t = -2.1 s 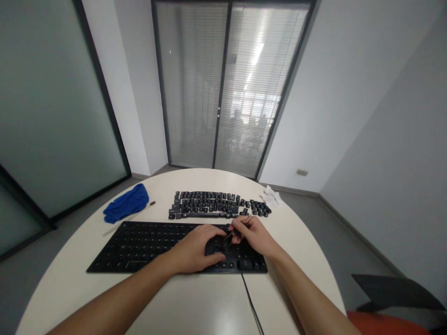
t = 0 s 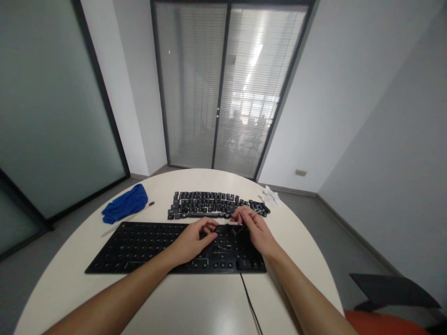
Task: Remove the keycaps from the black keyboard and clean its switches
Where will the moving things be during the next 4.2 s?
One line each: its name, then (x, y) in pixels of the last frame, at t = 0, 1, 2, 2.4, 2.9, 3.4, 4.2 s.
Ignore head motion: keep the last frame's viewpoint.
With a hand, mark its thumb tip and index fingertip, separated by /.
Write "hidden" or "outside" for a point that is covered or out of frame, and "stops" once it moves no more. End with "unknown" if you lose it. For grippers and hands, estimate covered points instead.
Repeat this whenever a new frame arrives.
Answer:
wire keycap puller: (244, 226) (250, 222) (265, 211) (246, 232) (245, 237) (248, 237) (251, 238)
small black keycap: (212, 229) (238, 219) (254, 210) hidden hidden hidden hidden
left hand: (217, 233)/(219, 227) (217, 235)/(218, 226) (217, 261)/(224, 248) (208, 257)/(217, 245) stops
right hand: (242, 212)/(236, 225) (240, 222)/(237, 217) (254, 205)/(251, 211) (240, 220)/(241, 231) (234, 231)/(242, 239) (235, 235)/(245, 245) (240, 238)/(243, 251)

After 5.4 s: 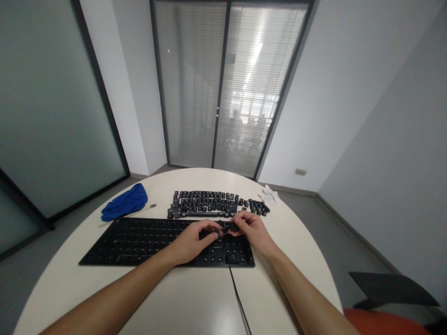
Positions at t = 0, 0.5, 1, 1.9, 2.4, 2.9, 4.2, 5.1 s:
wire keycap puller: (235, 226) (240, 226) (238, 227) (239, 226) (237, 227) (239, 226) (237, 237) hidden
small black keycap: (223, 233) (218, 226) (220, 226) (218, 228) (217, 228) (213, 224) (219, 237) hidden
left hand: (218, 235)/(223, 230) (215, 229)/(219, 223) (216, 228)/(220, 228) (215, 232)/(219, 229) (214, 230)/(220, 228) (212, 224)/(217, 223) (218, 238)/(220, 226) (216, 238)/(219, 227)
right hand: (233, 217)/(232, 223) (231, 225)/(232, 222) (228, 228)/(231, 226) (231, 227)/(234, 225) (229, 229)/(232, 228) (235, 226)/(234, 223) (220, 244)/(213, 234) unknown

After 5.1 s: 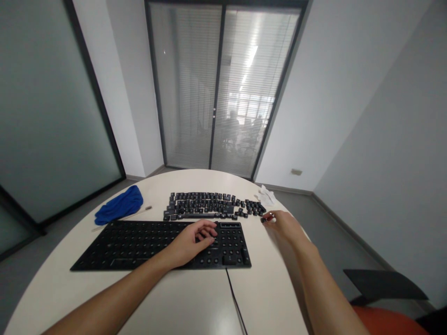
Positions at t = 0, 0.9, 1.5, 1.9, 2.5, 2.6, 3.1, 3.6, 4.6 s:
wire keycap puller: hidden (251, 231) (244, 238) (242, 241) (242, 240) (247, 237) (247, 236) (245, 240) (244, 240)
left hand: (213, 240)/(216, 228) (216, 261)/(223, 246) (216, 259)/(222, 245) stops

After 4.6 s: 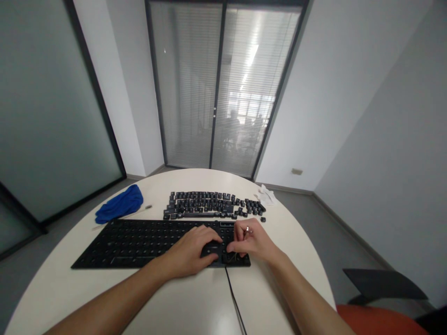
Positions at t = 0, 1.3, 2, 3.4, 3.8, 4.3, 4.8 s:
wire keycap puller: (244, 239) (236, 242) (239, 230) (236, 235) (243, 231) (239, 232) (264, 216)
wide black keycap: (229, 258) (228, 258) (225, 242) (217, 232) (216, 230) (217, 231) (253, 217)
left hand: (215, 256)/(221, 245) (218, 267)/(229, 250) (215, 252)/(223, 233) (213, 233)/(214, 230) (213, 230)/(212, 227) (213, 234)/(212, 229) (215, 239)/(216, 233)
right hand: (226, 253)/(244, 242) (225, 229)/(231, 248) (236, 211)/(237, 227) (232, 213)/(228, 230) (239, 209)/(231, 221) (222, 235)/(220, 229) (251, 217)/(250, 212)

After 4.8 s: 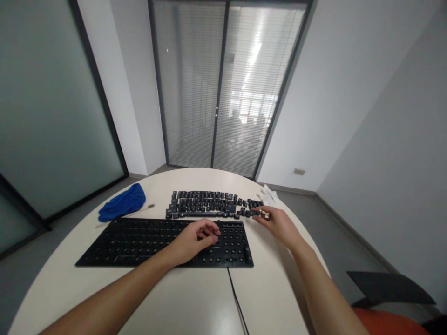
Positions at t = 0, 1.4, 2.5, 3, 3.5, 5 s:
wire keycap puller: (266, 216) (258, 223) (248, 231) (250, 235) (251, 241) (235, 230)
long black keycap: (248, 255) (248, 255) (248, 255) (248, 255) (247, 256) (217, 237)
left hand: (216, 238)/(218, 233) (219, 262)/(227, 251) (218, 261)/(226, 251) (218, 261)/(226, 251) (218, 261)/(227, 251) (216, 246)/(224, 229)
right hand: (252, 216)/(251, 211) (257, 205)/(249, 225) (240, 212)/(242, 236) (238, 222)/(243, 242) (240, 246)/(249, 252) (224, 233)/(224, 229)

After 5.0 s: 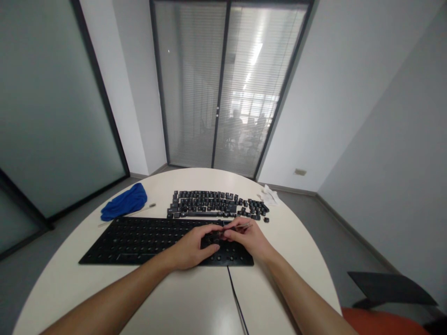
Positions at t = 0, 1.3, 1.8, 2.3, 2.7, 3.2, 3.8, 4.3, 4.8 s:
wire keycap puller: (235, 230) (236, 240) (244, 225) (232, 238) (228, 253) (222, 269) (287, 209) (284, 213) (277, 213)
long black keycap: (218, 237) (216, 236) (219, 232) (219, 236) (208, 290) (210, 277) (278, 208) (276, 216) (270, 217)
left hand: (217, 246)/(224, 229) (215, 231)/(223, 235) (216, 234)/(219, 228) (218, 237)/(220, 230) (213, 225)/(215, 223) (213, 224)/(214, 222) (212, 224)/(214, 223) (215, 235)/(218, 234) (214, 235)/(218, 235)
right hand: (225, 233)/(224, 229) (231, 242)/(230, 240) (232, 221)/(229, 224) (218, 247)/(217, 239) (214, 275)/(211, 261) (218, 282)/(209, 274) (279, 204)/(275, 202) (276, 210)/(276, 215) (270, 212)/(272, 216)

